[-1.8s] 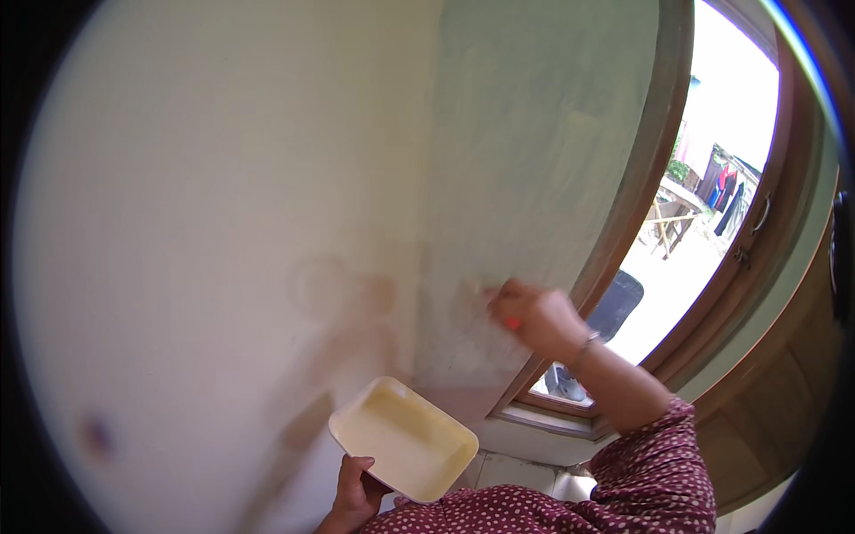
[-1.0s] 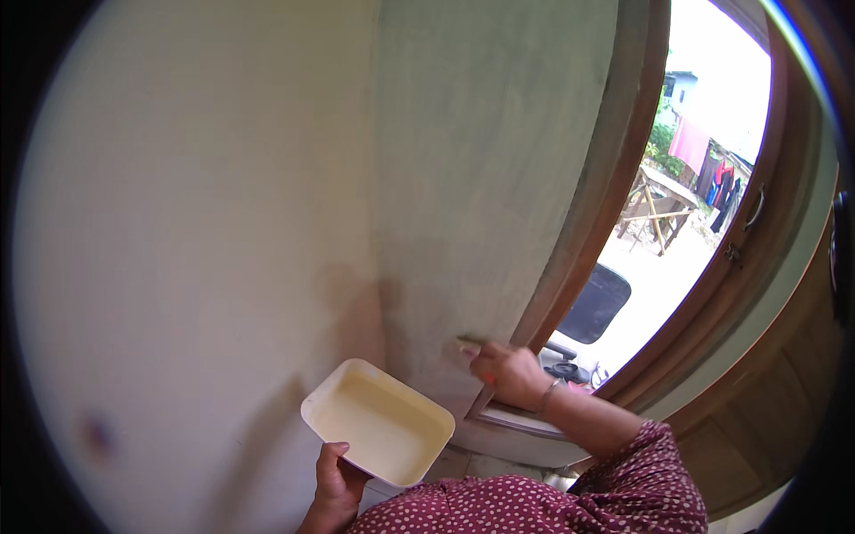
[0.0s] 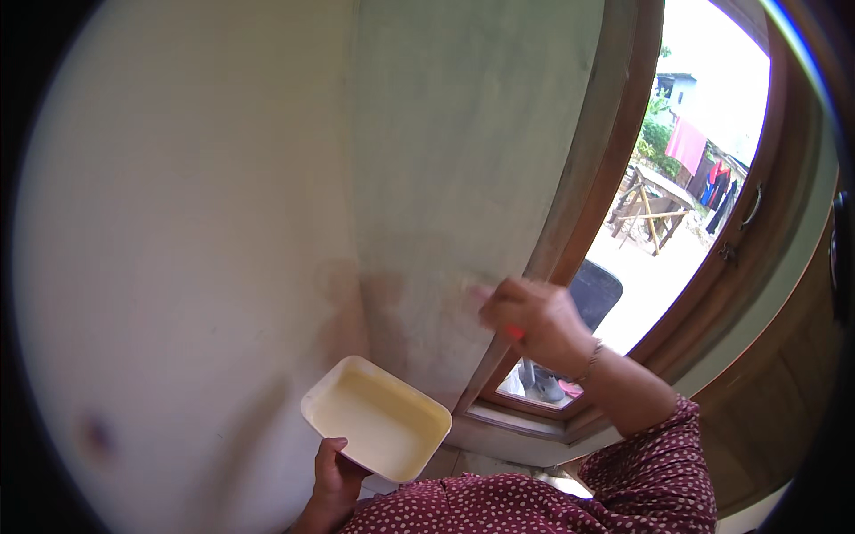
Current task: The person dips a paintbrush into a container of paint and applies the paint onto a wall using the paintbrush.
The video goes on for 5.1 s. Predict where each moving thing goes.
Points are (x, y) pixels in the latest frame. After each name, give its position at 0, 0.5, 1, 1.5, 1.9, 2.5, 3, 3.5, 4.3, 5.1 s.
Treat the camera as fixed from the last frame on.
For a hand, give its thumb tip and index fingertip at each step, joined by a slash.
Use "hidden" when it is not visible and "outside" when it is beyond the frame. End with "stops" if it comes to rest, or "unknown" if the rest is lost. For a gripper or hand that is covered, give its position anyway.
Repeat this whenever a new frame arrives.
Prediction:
rectangular plastic paint container: (377, 419) (386, 421) (392, 422) stops
paintbrush with red handle: (485, 300) (487, 209) (489, 256) (494, 195) (458, 318) (448, 212) (432, 259) (406, 168) (424, 19) (431, 293)
left hand: (342, 438)/(357, 413) (347, 439)/(365, 415) (352, 438)/(372, 418) (355, 438)/(378, 415) (358, 440)/(379, 420) stops
right hand: (502, 328)/(491, 317) (492, 279)/(484, 257) (497, 272)/(494, 267) (490, 269)/(482, 249) (463, 330)/(460, 325) (450, 272)/(443, 253) (440, 270)/(438, 263) (397, 230)/(394, 216) (409, 24)/(419, 15) (431, 296)/(427, 296)

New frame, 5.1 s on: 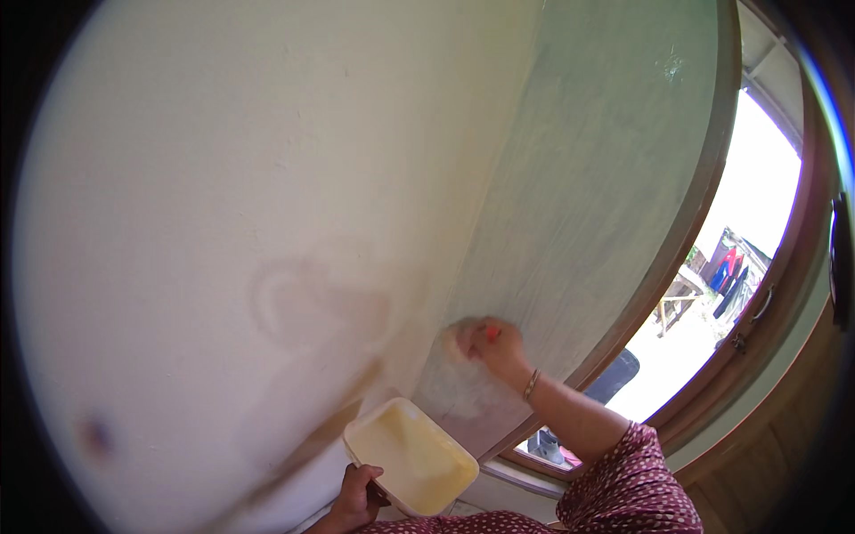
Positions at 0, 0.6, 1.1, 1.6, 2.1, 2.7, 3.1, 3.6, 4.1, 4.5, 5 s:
rectangular plastic paint container: (412, 457) (412, 453) (408, 453) (406, 448) (406, 438) (403, 443) (408, 442) (411, 457) (410, 460) (417, 455) (408, 455)
paintbrush with red handle: (473, 338) (559, 35) (447, 369) (517, 123) (510, 75) (440, 302) (565, 17) (480, 238) (462, 338) (586, 22) (472, 288)
left hand: (375, 470)/(391, 457) (376, 466)/(392, 452) (372, 465)/(390, 453) (371, 461)/(381, 461) (367, 443)/(374, 456) (371, 448)/(381, 453) (373, 453)/(379, 461) (376, 466)/(386, 462) (375, 467)/(385, 471) (381, 466)/(394, 457) (373, 467)/(390, 452)
right hand: (473, 340)/(469, 340) (564, 38)/(565, 38) (455, 365)/(452, 359) (522, 119)/(520, 118) (507, 102)/(501, 100) (441, 308)/(445, 307) (560, 12)/(565, 12) (489, 248)/(497, 256) (461, 338)/(467, 338) (598, 18)/(592, 12) (478, 319)/(472, 309)

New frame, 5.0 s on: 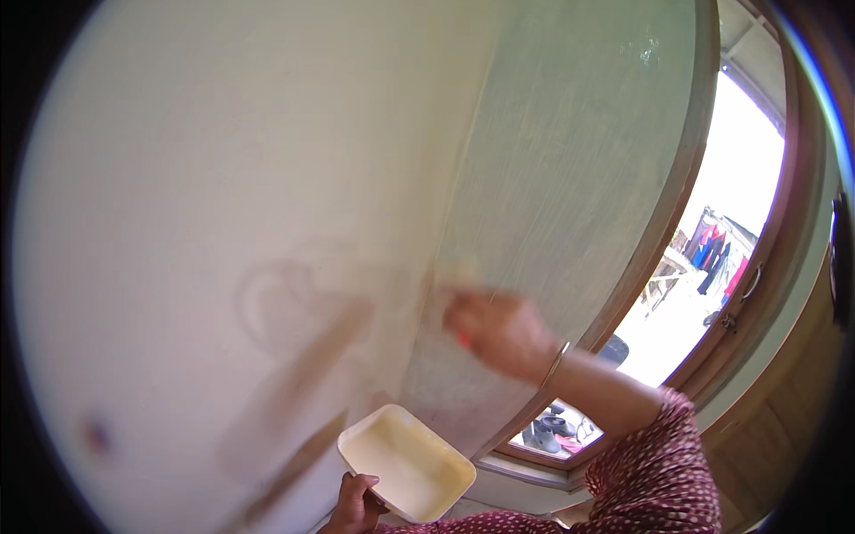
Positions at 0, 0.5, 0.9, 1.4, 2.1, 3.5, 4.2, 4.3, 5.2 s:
paintbrush with red handle: (457, 294) (574, 244) (606, 227) (519, 384) (518, 380) (459, 413) (530, 393) (546, 383) (538, 377)
right hand: (465, 325)/(458, 316) (582, 269)/(583, 255) (594, 295)/(595, 276) (526, 403)/(521, 394) (508, 419)/(506, 409) (459, 432)/(455, 426) (540, 415)/(532, 405) (551, 407)/(543, 395) (541, 412)/(535, 398)

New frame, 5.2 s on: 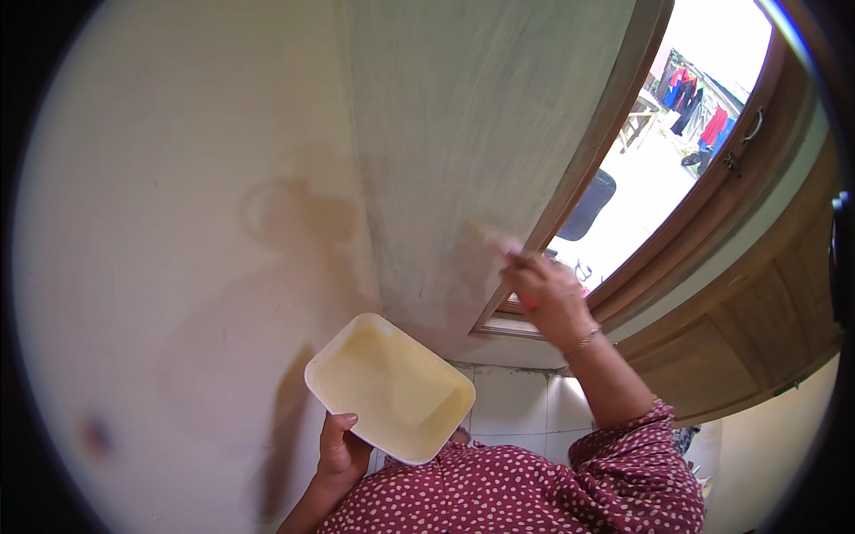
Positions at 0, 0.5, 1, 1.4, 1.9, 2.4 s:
paintbrush with red handle: (506, 251) (475, 267) (532, 199) (509, 261) (503, 267) (503, 251)
right hand: (518, 291)/(508, 278) (477, 315)/(468, 304) (543, 253)/(532, 243) (504, 311)/(498, 301) (518, 296)/(505, 288) (513, 296)/(502, 287)

